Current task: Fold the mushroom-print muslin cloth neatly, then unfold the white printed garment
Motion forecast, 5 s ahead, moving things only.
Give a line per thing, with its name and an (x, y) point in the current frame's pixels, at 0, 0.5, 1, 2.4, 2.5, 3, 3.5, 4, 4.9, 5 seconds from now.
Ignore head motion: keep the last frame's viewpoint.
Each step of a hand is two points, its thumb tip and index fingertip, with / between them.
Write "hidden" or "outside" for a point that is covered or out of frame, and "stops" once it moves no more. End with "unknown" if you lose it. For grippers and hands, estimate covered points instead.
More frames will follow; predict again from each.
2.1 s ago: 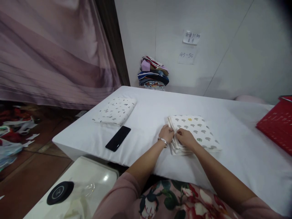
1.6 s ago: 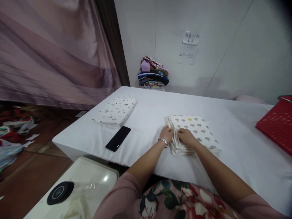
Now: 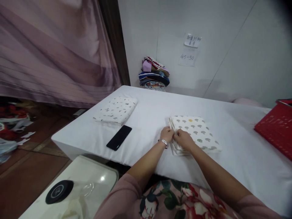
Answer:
left hand: (172, 131)/(175, 133) (172, 131)/(174, 132) (172, 128)/(173, 133) (186, 129)/(183, 123) (186, 129)/(182, 122) (185, 129)/(182, 122) (193, 142)/(189, 132) (192, 145)/(188, 134) (168, 120)/(168, 115) (168, 120)/(169, 115)
right hand: (174, 135)/(177, 137) (176, 132)/(178, 136) (175, 135)/(176, 137) (173, 153)/(172, 142) (175, 158)/(173, 145) (204, 143)/(204, 135) (205, 133)/(204, 128) (196, 130)/(196, 124) (178, 123)/(177, 117) (178, 122)/(178, 117)

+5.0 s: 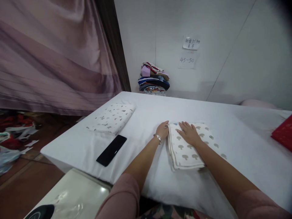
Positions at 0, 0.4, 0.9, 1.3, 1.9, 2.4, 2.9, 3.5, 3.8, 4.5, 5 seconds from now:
mushroom-print muslin cloth: (194, 144) (194, 143) (195, 145) (194, 144) (195, 144) (195, 145) (194, 145) (192, 143) (193, 144) (197, 149) (196, 148)
left hand: (167, 128)/(169, 122) (168, 126)/(171, 124) (168, 126)/(170, 123) (168, 126)/(170, 124) (168, 126)/(170, 123) (174, 127)/(176, 122) (183, 133)/(181, 126) (183, 133)/(182, 126) (184, 136)/(183, 128) (175, 165)/(174, 168) (176, 167)/(174, 170)
right hand: (179, 131)/(179, 124) (176, 145)/(171, 137) (172, 160)/(165, 151) (169, 168)/(163, 153) (170, 171)/(164, 154) (169, 172)/(163, 155) (168, 182)/(162, 165) (197, 141)/(197, 133) (197, 142)/(197, 134) (185, 170)/(182, 164) (181, 170)/(179, 166)

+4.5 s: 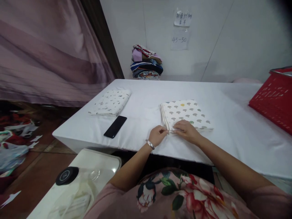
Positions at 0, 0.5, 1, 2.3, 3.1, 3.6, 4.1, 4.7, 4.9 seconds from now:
left hand: (167, 131)/(166, 133) (168, 132)/(167, 134) (163, 124)/(165, 126) (162, 104)/(162, 106) (174, 107)/(170, 102) (178, 111)/(173, 105) stops
right hand: (174, 131)/(172, 129) (171, 132)/(170, 131) (172, 131)/(170, 130) (172, 133)/(167, 129) (175, 129)/(170, 126) (179, 106)/(180, 101) stops

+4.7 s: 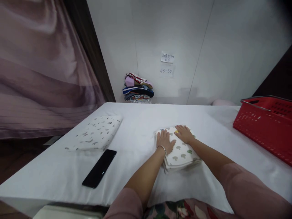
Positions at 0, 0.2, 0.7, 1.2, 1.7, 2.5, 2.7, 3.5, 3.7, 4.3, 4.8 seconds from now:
right hand: (176, 133)/(175, 127) (175, 133)/(175, 127) (178, 134)/(177, 127) (195, 146)/(195, 138) (198, 158)/(195, 148) (186, 169)/(180, 164) (186, 168)/(180, 165) (184, 169)/(180, 165) (183, 171)/(179, 166) (181, 170)/(176, 167) (177, 169)/(173, 168)

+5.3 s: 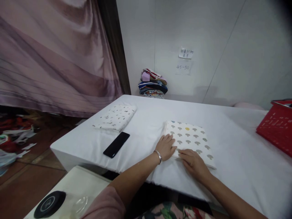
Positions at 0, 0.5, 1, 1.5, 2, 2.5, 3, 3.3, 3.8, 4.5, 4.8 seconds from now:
left hand: (176, 147)/(176, 141) (173, 144)/(175, 141) (170, 124)/(168, 126) (170, 123)/(168, 124) (169, 121)/(166, 125) (171, 128)/(165, 131) (167, 134)/(164, 135) (169, 133)/(165, 136) (166, 133)/(166, 135) stops
right hand: (183, 157)/(178, 156) (175, 139)/(175, 132) (175, 139)/(174, 132) (175, 139)/(174, 132) (175, 139)/(174, 132) (175, 139)/(175, 132) (175, 139)/(175, 133) (175, 136)/(174, 132) (171, 129)/(169, 128) (170, 125)/(165, 126) (169, 125)/(167, 126)

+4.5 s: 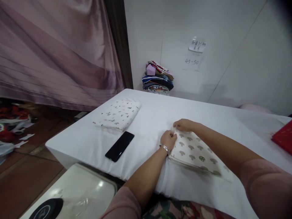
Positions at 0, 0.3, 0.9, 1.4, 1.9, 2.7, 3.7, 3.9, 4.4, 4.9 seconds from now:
left hand: (175, 135)/(174, 137) (175, 135)/(174, 137) (174, 135)/(173, 136) (174, 135)/(173, 136) (175, 134)/(173, 136) (179, 145)/(175, 150) (182, 152)/(180, 156) (177, 146)/(176, 152) (179, 150)/(174, 148) (177, 151)/(175, 149)
right hand: (179, 127)/(173, 128) (178, 127)/(175, 128) (176, 127)/(171, 126) (175, 127)/(172, 128) (178, 135)/(175, 130) (178, 136)/(175, 131) (182, 143)/(176, 140) (182, 143)/(177, 140) (181, 143)/(175, 137) (181, 143)/(175, 136)

